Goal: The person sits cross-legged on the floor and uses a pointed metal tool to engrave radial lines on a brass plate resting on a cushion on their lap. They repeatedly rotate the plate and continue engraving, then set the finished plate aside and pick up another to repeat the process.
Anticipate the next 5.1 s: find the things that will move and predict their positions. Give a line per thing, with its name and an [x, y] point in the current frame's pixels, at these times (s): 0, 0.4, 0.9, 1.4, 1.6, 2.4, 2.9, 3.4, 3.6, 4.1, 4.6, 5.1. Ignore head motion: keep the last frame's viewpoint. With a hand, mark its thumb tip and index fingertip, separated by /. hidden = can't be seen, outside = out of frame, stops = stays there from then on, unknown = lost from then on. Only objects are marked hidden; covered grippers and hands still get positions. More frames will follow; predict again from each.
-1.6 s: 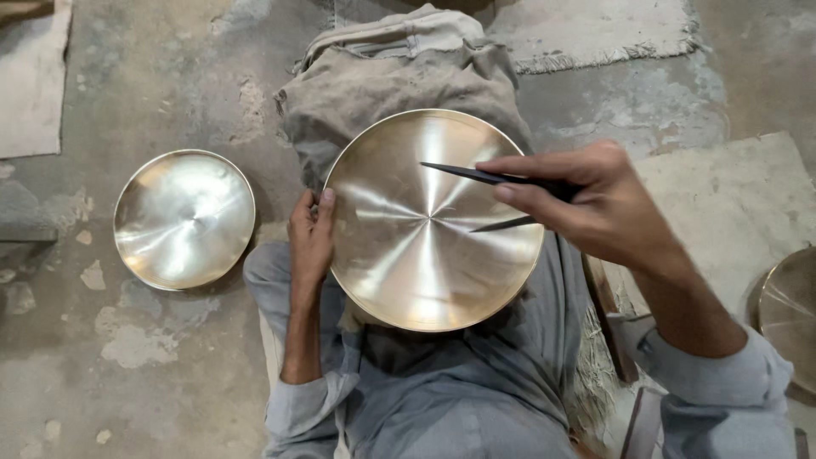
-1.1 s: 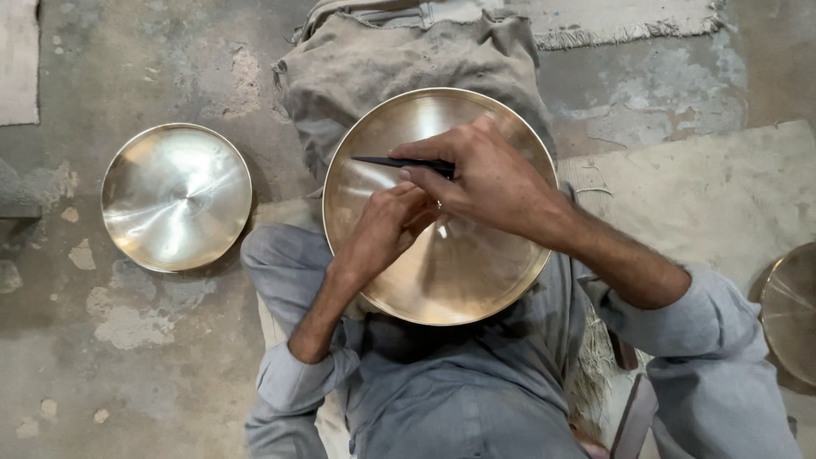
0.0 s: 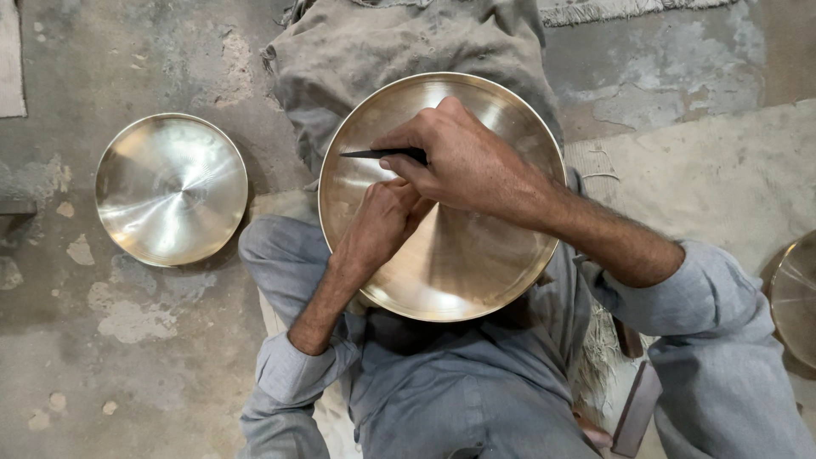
dark pointed metal divider compass: [403, 157] [401, 160] [402, 160] [402, 161] [403, 158] [394, 148] [438, 135] [444, 172] [443, 173] [444, 180] [449, 193] [459, 229]
left hand: [434, 198]/[427, 196] [433, 201]/[425, 203] [431, 201]/[426, 201] [429, 203]/[423, 205] [431, 201]/[427, 201] [435, 201]/[433, 193] [423, 199]/[422, 195] [437, 192]/[438, 178] [437, 191]/[433, 180] [436, 193]/[431, 184] [441, 199]/[444, 181] [430, 197]/[425, 196]
right hand: [387, 166]/[380, 153] [384, 171]/[376, 155] [384, 167]/[375, 154] [387, 168]/[379, 154] [396, 166]/[385, 153] [404, 184]/[388, 137] [427, 177]/[443, 146] [462, 170]/[451, 143] [460, 169]/[448, 143] [457, 174]/[449, 146] [459, 186]/[454, 152] [437, 237]/[435, 179]

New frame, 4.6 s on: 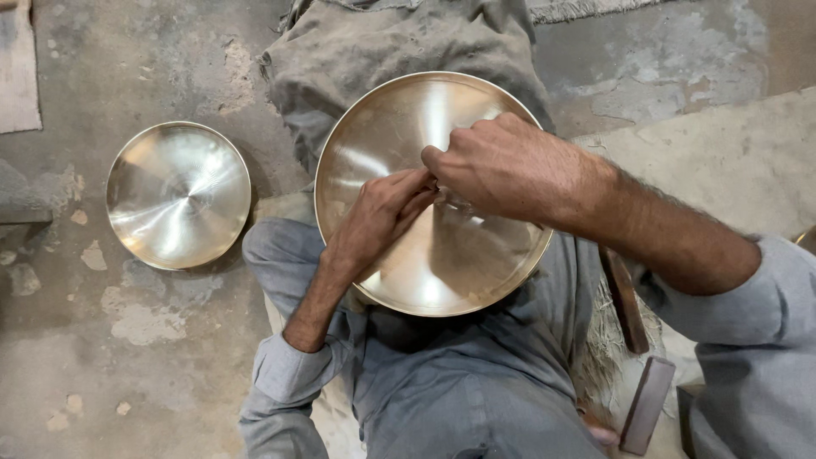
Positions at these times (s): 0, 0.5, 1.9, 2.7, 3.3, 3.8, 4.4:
large round brass plate: [435, 194] [435, 194] [449, 189] [453, 189] [453, 189] [461, 190] [464, 190]
dark pointed metal divider compass: [446, 191] [457, 227] [391, 235] [398, 246] [385, 206] [423, 256] [407, 245]
left hand: [438, 197]/[441, 179] [428, 196]/[424, 196] [333, 203]/[338, 184] [337, 193]/[343, 177] [338, 195]/[344, 178] [345, 155]/[348, 141] [347, 194]/[344, 179]
right hand: [456, 183]/[449, 151] [434, 235]/[431, 178] [392, 253]/[376, 248] [403, 269]/[408, 262] [383, 216]/[396, 215] [431, 271]/[414, 263] [412, 266]/[381, 255]

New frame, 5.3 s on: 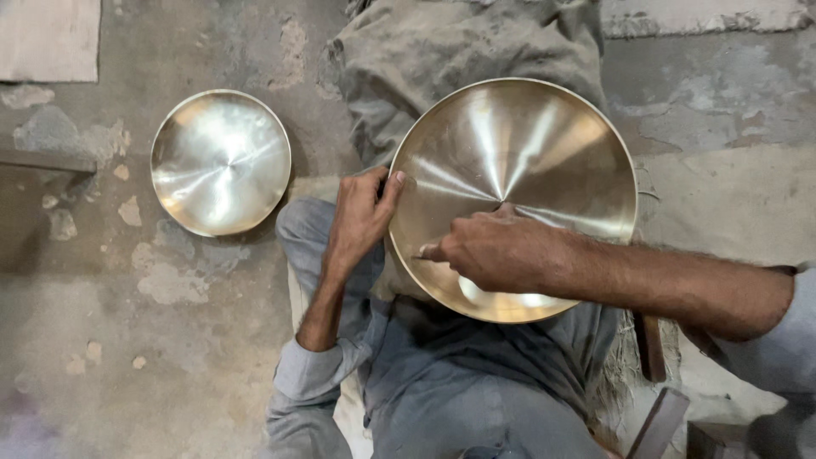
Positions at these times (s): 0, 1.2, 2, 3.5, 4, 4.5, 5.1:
dark pointed metal divider compass: [446, 250] [434, 235] [436, 244] [431, 186] [442, 163] [461, 272] [469, 132]
left hand: [400, 171]/[392, 183] [397, 224]/[388, 246] [400, 228]/[390, 251] [392, 202]/[396, 223] [390, 202]/[394, 225] [390, 202]/[396, 223] [406, 256]/[406, 272]
right hand: [463, 246]/[417, 248] [454, 243]/[411, 235] [463, 249]/[413, 243] [433, 199]/[426, 198] [442, 169]/[454, 174] [459, 278]/[478, 276] [478, 122]/[474, 135]

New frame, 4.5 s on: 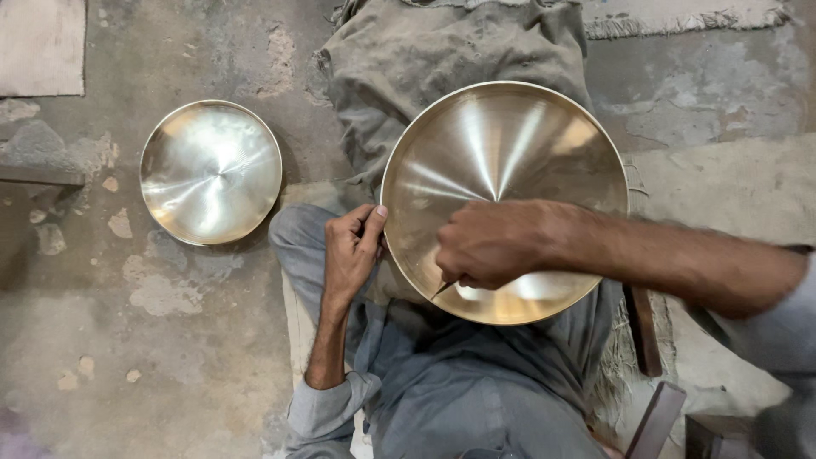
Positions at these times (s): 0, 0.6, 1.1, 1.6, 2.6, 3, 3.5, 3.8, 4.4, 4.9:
dark pointed metal divider compass: [455, 274] [458, 135] [435, 243] [466, 280] [436, 243] [459, 270] [427, 217] [429, 195] [465, 276] [432, 212]
left hand: [382, 207]/[389, 227] [400, 260]/[400, 276] [398, 254]/[408, 270] [381, 188]/[384, 187] [390, 173]/[388, 167] [418, 126]/[411, 115] [382, 196]/[377, 213] [382, 197]/[379, 213] [402, 138]/[395, 149] [381, 209]/[387, 224]
right hand: [453, 280]/[472, 278] [467, 125]/[463, 138] [429, 245]/[445, 254] [458, 298]/[501, 281] [433, 253]/[450, 259] [456, 272]/[477, 271] [422, 227]/[412, 232] [433, 213]/[432, 213] [462, 282]/[486, 280] [418, 219]/[416, 224]

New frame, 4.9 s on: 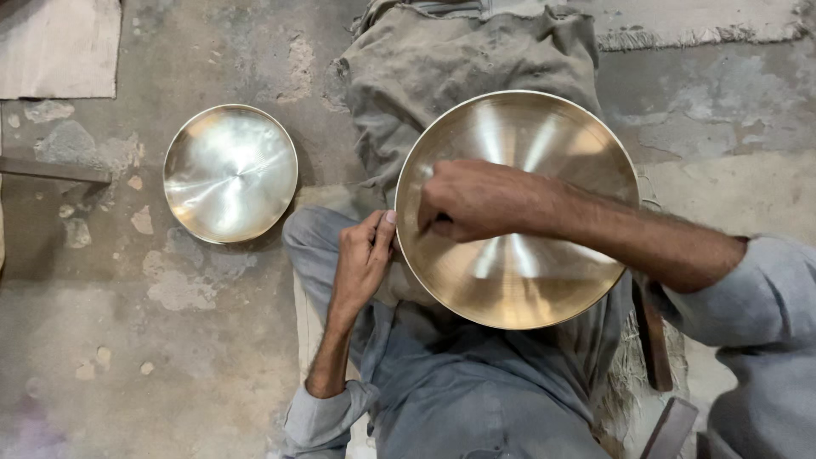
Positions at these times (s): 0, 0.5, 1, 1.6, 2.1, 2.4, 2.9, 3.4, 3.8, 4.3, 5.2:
dark pointed metal divider compass: [441, 217] [450, 254] [485, 284] [440, 184] [473, 275] [484, 286] [447, 167] [468, 274] [494, 283] [444, 210] [498, 286]
left hand: [392, 212]/[397, 228] [401, 210]/[400, 216] [434, 124]/[429, 125] [397, 197]/[400, 189] [416, 145]/[418, 141] [418, 134]/[416, 129] [395, 213]/[399, 219] [398, 188]/[401, 179] [413, 145]/[412, 142] [402, 201]/[401, 213] [435, 133]/[429, 138]
right hand: [428, 223]/[425, 228] [453, 257]/[459, 262] [486, 289]/[487, 295] [439, 188]/[434, 188] [467, 281]/[504, 285] [483, 293]/[494, 294] [443, 177]/[432, 180] [463, 274]/[492, 282] [493, 280]/[500, 288] [443, 223]/[437, 225] [497, 291]/[528, 294]

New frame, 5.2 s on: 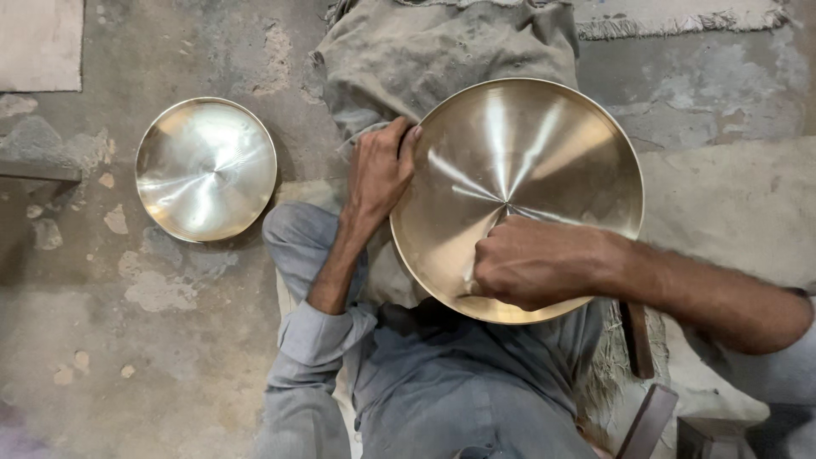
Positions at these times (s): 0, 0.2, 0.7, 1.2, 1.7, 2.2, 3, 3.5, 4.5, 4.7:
dark pointed metal divider compass: [483, 280] [490, 283] [433, 185] [473, 276] [449, 242] [448, 239] [440, 216] [471, 268] [444, 176] [444, 215]
left hand: [417, 126]/[412, 131] [403, 144]/[402, 142] [395, 208]/[386, 224] [402, 155]/[398, 163] [403, 195]/[398, 195] [401, 202]/[397, 206] [399, 200]/[394, 207] [406, 188]/[404, 190] [402, 198]/[401, 205] [402, 195]/[403, 196]
right hand: [482, 285]/[512, 288] [491, 280]/[506, 286] [432, 188]/[434, 195] [470, 285]/[501, 287] [446, 250]/[446, 255] [442, 246]/[464, 255] [436, 217]/[439, 225] [476, 268]/[500, 281] [445, 179]/[443, 185] [447, 212]/[448, 225]

